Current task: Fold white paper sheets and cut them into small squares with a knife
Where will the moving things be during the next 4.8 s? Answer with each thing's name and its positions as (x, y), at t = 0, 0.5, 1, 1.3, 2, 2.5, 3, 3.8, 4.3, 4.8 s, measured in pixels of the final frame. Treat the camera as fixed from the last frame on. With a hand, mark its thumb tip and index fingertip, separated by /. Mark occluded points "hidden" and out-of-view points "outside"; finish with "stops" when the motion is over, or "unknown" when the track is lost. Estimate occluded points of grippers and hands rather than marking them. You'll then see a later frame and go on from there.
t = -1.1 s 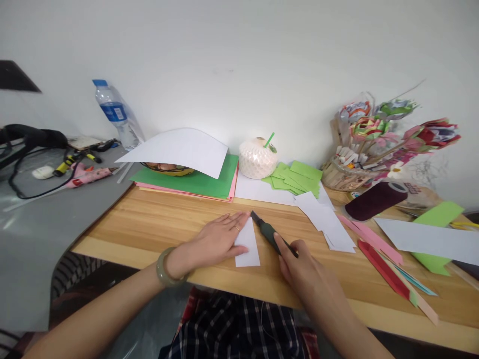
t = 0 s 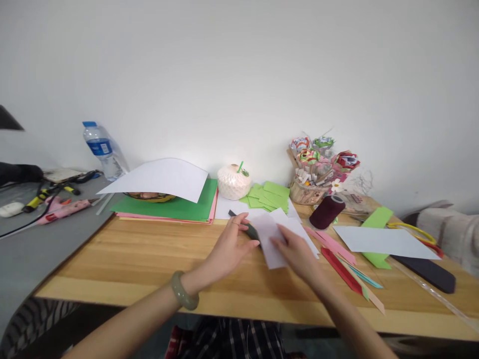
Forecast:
dark green utility knife: (249, 229) (252, 233) (254, 234) (246, 236) (223, 242) stops
small folded white paper: (270, 240) (293, 233) hidden hidden hidden hidden hidden hidden hidden hidden
bunch of small white paper pieces: (297, 232) (300, 243) (302, 250) (301, 252) (277, 232) (273, 214) (271, 202) (286, 203) (264, 196) (271, 205)
bunch of light green paper pieces: (267, 196) (267, 196) (267, 196) (267, 196) (267, 196) (267, 196) (268, 210) (271, 206) (257, 197) (265, 207)
left hand: (253, 241)/(250, 217) (270, 260)/(276, 253) (282, 268)/(285, 264) (263, 263)/(270, 263) (262, 239)/(259, 211) (266, 212)/(262, 195) (263, 220)/(263, 208) (240, 239)/(256, 224) (258, 206)/(259, 189) (258, 214)/(261, 206)
right hand: (272, 235)/(268, 227) (283, 224)/(285, 220) (293, 236)/(295, 230) (290, 243)/(292, 237) (284, 237)/(282, 228) unknown

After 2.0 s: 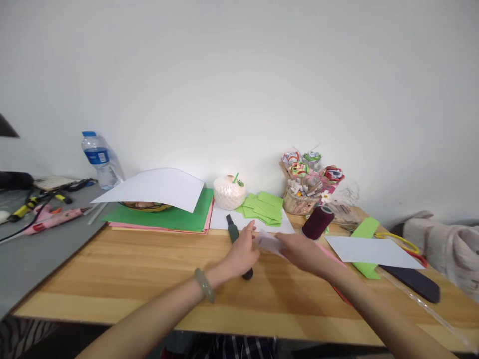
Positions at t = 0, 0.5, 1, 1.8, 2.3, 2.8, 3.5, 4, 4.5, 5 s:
bunch of small white paper pieces: (270, 242) (267, 224) (264, 212) (279, 213) (258, 206) (265, 215) (270, 249) (264, 250) (263, 253) (259, 236)
bunch of light green paper pieces: (262, 208) (262, 208) (262, 219) (264, 216) (251, 207) (258, 216) (253, 229) (251, 227) (261, 233) (267, 219)
left hand: (256, 249)/(254, 221) (260, 222)/(256, 206) (257, 230)/(257, 218) (234, 250)/(250, 235) (252, 216)/(253, 199) (252, 225)/(255, 216) (250, 251)/(240, 212) (248, 246)/(242, 208) (249, 244)/(252, 231) (243, 228)/(248, 219)

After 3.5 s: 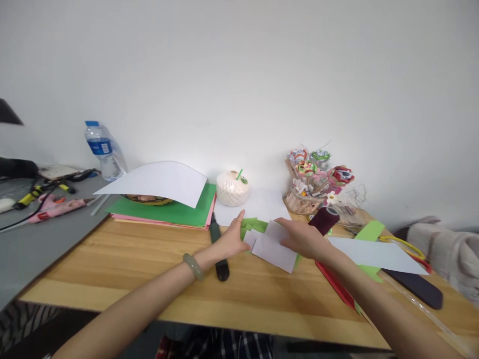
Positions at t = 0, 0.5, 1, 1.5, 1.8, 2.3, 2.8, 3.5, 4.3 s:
bunch of small white paper pieces: (272, 248) (266, 249) (265, 252) (261, 234) (262, 233) (251, 231) (258, 233) (257, 226) (259, 235)
bunch of light green paper pieces: (256, 227) (255, 227) (266, 233) (273, 220) (269, 223) (258, 221) (262, 227) (263, 233) (266, 223)
left hand: (252, 250)/(243, 210) (250, 244)/(245, 206) (251, 242)/(255, 229) (246, 226)/(251, 217) (244, 229)/(251, 218) (240, 231)/(252, 216) (245, 234)/(255, 214) (243, 234)/(257, 216) (249, 238)/(254, 209)
right hand: (283, 240)/(275, 225) (279, 236)/(266, 215) (277, 229)/(267, 230) (307, 202)/(296, 197) (309, 220)/(293, 212) (263, 226)/(250, 214) (270, 230)/(278, 209) (273, 223)/(269, 212) (270, 236)/(263, 217)

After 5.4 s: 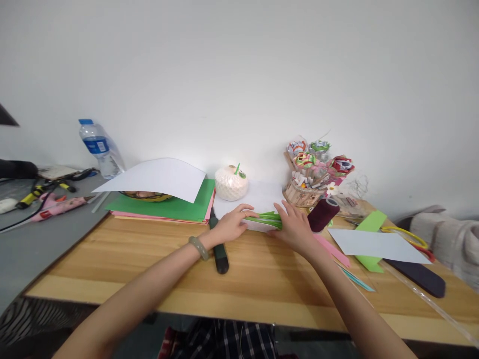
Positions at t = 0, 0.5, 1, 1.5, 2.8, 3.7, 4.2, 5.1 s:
bunch of small white paper pieces: (260, 226) (259, 227) (258, 227) (259, 226) (264, 236) (268, 242) (264, 243) (264, 238)
bunch of light green paper pieces: (264, 219) (262, 216) (260, 223) (255, 221) (265, 228) (270, 232) (265, 233) (264, 231)
left hand: (244, 225)/(260, 217) (244, 226)/(252, 201) (254, 220)/(256, 219) (232, 189)/(232, 189) unknown
right hand: (272, 231)/(276, 205) (266, 229)/(273, 203) (259, 226)/(258, 217) (267, 227)/(266, 225) (278, 242)/(272, 227) (278, 247)/(281, 222) (279, 247)/(274, 226) (277, 241)/(274, 237)

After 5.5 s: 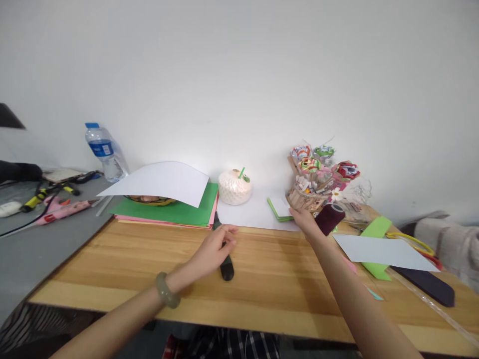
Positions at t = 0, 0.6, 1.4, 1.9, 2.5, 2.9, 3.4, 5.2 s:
large white paper sheet: (161, 182) (161, 182) (181, 212) (219, 207) (232, 235) (293, 232) (187, 171) hidden
pair of large white paper sheets: hidden hidden (178, 215) (174, 198) (158, 175) (158, 186) (170, 222) (159, 180)
left hand: (232, 241)/(238, 233) (189, 194)/(189, 200) (215, 248)/(201, 270) (177, 212)/(178, 216) (173, 197)/(170, 199) (186, 215)/(184, 219) (181, 239)/(184, 233) (202, 239)/(212, 240)
right hand: (289, 201)/(290, 197) (235, 226)/(225, 222) (229, 255)/(215, 242) (270, 247)/(254, 238) (275, 282)/(270, 284) (339, 255)/(338, 252) (168, 225)/(164, 232) unknown

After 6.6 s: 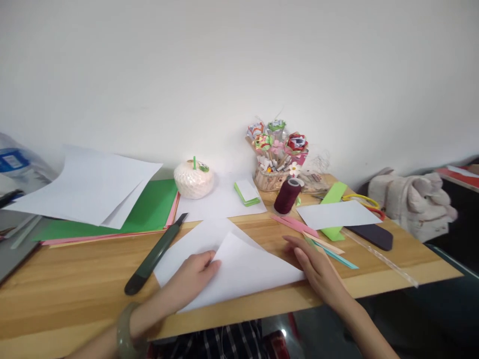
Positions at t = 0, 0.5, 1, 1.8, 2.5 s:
large white paper sheet: (228, 263) (225, 275) (232, 252) (232, 262) (234, 261)
left hand: (219, 259)/(212, 274) (213, 269)/(204, 285) (220, 234)/(219, 240) (232, 259)/(233, 236) (228, 246)/(237, 233)
right hand: (296, 249)/(284, 240) (282, 294)/(273, 275) (279, 248)/(271, 238) (273, 288)/(265, 265) (244, 292)/(245, 259)

